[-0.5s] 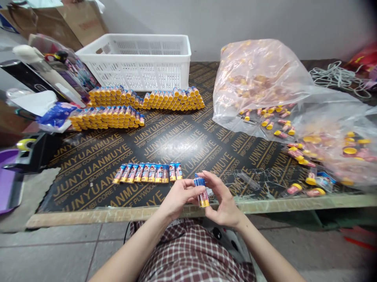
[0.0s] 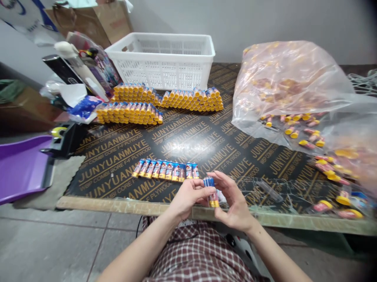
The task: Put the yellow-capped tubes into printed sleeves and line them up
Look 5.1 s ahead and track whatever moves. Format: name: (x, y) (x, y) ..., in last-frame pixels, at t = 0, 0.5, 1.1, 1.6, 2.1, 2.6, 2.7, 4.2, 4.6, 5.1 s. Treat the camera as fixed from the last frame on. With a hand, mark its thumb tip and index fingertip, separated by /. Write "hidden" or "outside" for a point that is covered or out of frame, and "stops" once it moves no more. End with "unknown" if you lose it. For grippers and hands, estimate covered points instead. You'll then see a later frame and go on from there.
yellow-capped tube: (211, 193) (132, 162) (133, 168) (158, 155) stops
printed sleeve: (210, 190) (132, 159) (134, 166) (158, 153) stops
row of sleeved tubes: (166, 170) (166, 170) (165, 170) (183, 155) (190, 154) stops
yellow-capped tube: hidden hidden hidden hidden hidden hidden hidden (244, 174) (228, 180) (218, 190)
printed sleeve: hidden hidden hidden hidden hidden hidden hidden (210, 169) (206, 170) (214, 181)
left hand: (216, 190)/(215, 190) (139, 159)/(132, 161) (141, 177)/(143, 160) (173, 174)/(172, 153) (195, 173)/(194, 165) (211, 180)/(209, 182) (210, 178)/(210, 181) (207, 166)/(203, 167) (199, 163)/(198, 167) (218, 179)/(211, 173)
right hand: (215, 205)/(215, 174) (206, 172)/(205, 161) (188, 186)/(181, 171) (200, 174)/(193, 160) (264, 159)/(269, 146) (304, 157)/(321, 154) unknown

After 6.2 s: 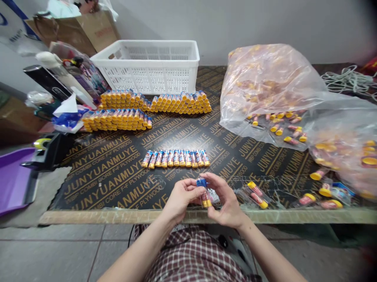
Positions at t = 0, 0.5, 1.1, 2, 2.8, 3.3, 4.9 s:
yellow-capped tube: (204, 193) (170, 176) (142, 161) stops
printed sleeve: (203, 190) (170, 174) (142, 160) stops
yellow-capped tube: (258, 201) (258, 201) (258, 201) (238, 177) (205, 183) (208, 194) (135, 161)
printed sleeve: hidden hidden hidden (199, 176) (193, 174) (206, 187) (136, 159)
right hand: (210, 207)/(207, 176) (210, 160)/(209, 148) (240, 174)/(240, 163) (244, 181)/(242, 173) (217, 195)/(212, 185) (215, 201)/(216, 173) (251, 180)/(253, 166)

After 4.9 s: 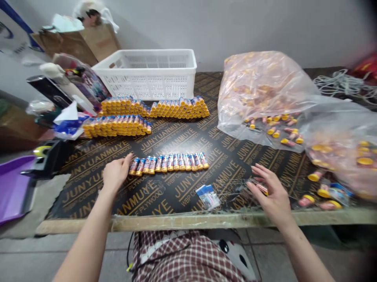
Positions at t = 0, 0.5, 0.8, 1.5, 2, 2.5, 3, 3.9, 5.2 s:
yellow-capped tube: (261, 188) (264, 188) (265, 181) (221, 180) (215, 183) (208, 191) (212, 198) (204, 157) (204, 160)
printed sleeve: hidden hidden (204, 193) (195, 176) (194, 177) (199, 182) (210, 195) (203, 156) (204, 158)
printed sleeve: hidden hidden hidden hidden hidden hidden hidden (202, 191) (201, 184)
left hand: (134, 156)/(133, 165) (204, 193)/(200, 192) (200, 192)/(200, 193) (199, 179)/(193, 174) (191, 171)/(190, 177) (205, 181)/(200, 175) (217, 195)/(215, 194) (202, 192)/(200, 191) (202, 183)/(197, 180)
right hand: (250, 183)/(252, 169) (257, 185)/(257, 180) (258, 179)/(254, 172) (229, 193)/(227, 184) (225, 198)/(222, 188) (218, 200)/(212, 186) (218, 212)/(213, 180) (207, 165)/(200, 144) (256, 192)/(249, 178)

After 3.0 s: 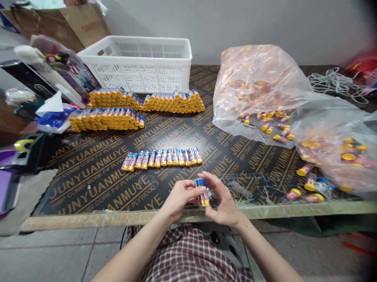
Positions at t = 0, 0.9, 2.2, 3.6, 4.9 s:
yellow-capped tube: (203, 193) (197, 153) stops
printed sleeve: (201, 190) (197, 151) stops
yellow-capped tube: hidden hidden (242, 180) (201, 194) (190, 155)
printed sleeve: hidden (195, 186) (194, 179) (199, 188) (190, 153)
left hand: (207, 189)/(206, 189) (194, 187)/(192, 185) (193, 178)/(189, 175) (203, 187)/(200, 185) (197, 152)/(187, 146)
right hand: (208, 205)/(204, 175) (200, 160)/(193, 139) (246, 186)/(240, 173) (208, 203)/(207, 175) (230, 183)/(235, 164)

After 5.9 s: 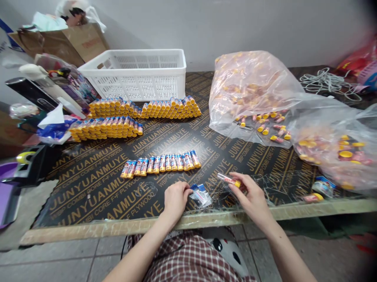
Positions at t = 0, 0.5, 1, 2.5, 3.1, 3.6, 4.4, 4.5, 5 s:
yellow-capped tube: (229, 180) (219, 184) (216, 186) (209, 184) (196, 189) (202, 198) (205, 199) (204, 197) (182, 159)
printed sleeve: (197, 192) (194, 190) (197, 189) (186, 180) (186, 180) (199, 190) (203, 194) (202, 192) (182, 158)
left hand: (190, 190)/(190, 192) (192, 192)/(185, 191) (193, 189)/(189, 191) (186, 176)/(183, 176) (184, 172)/(185, 176) (206, 194)/(205, 194) (211, 201)/(210, 199) (208, 196)/(207, 194) (187, 159)/(179, 152)
right hand: (232, 184)/(230, 176) (222, 189)/(221, 184) (220, 191)/(219, 186) (217, 194)/(214, 186) (209, 201)/(201, 190) (209, 207)/(206, 178) (209, 213)/(207, 178) (208, 210)/(209, 176) (260, 179)/(263, 172)

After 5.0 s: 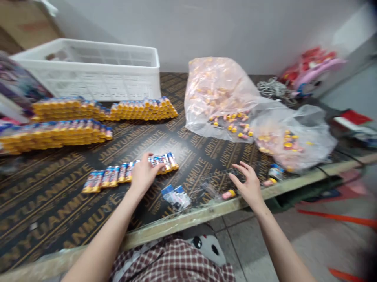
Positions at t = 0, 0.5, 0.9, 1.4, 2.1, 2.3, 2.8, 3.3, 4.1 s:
yellow-capped tube: (269, 183) (261, 186) (230, 185) (182, 188) (165, 200) (167, 203) (172, 207) (153, 178) (150, 166)
printed sleeve: hidden (175, 195) (174, 195) (159, 188) (160, 192) (167, 197) (172, 202) (153, 175) (150, 164)
yellow-capped tube: (228, 194) (228, 194) (228, 194) (228, 194) (228, 194) (228, 194) (228, 194) (228, 194) (215, 195)
left hand: (163, 162)/(155, 155) (170, 194)/(167, 195) (170, 193)/(166, 195) (158, 184)/(158, 187) (159, 185)/(159, 185) (170, 193)/(168, 188) (178, 200)/(177, 194) (162, 174)/(154, 169) (170, 197)/(167, 198)
right hand: (232, 173)/(234, 166) (260, 182)/(259, 183) (229, 187)/(228, 182) (190, 194)/(186, 183) (181, 205)/(170, 197) (181, 207)/(174, 187) (181, 217)/(173, 185) (179, 203)/(183, 171) (208, 174)/(208, 171)

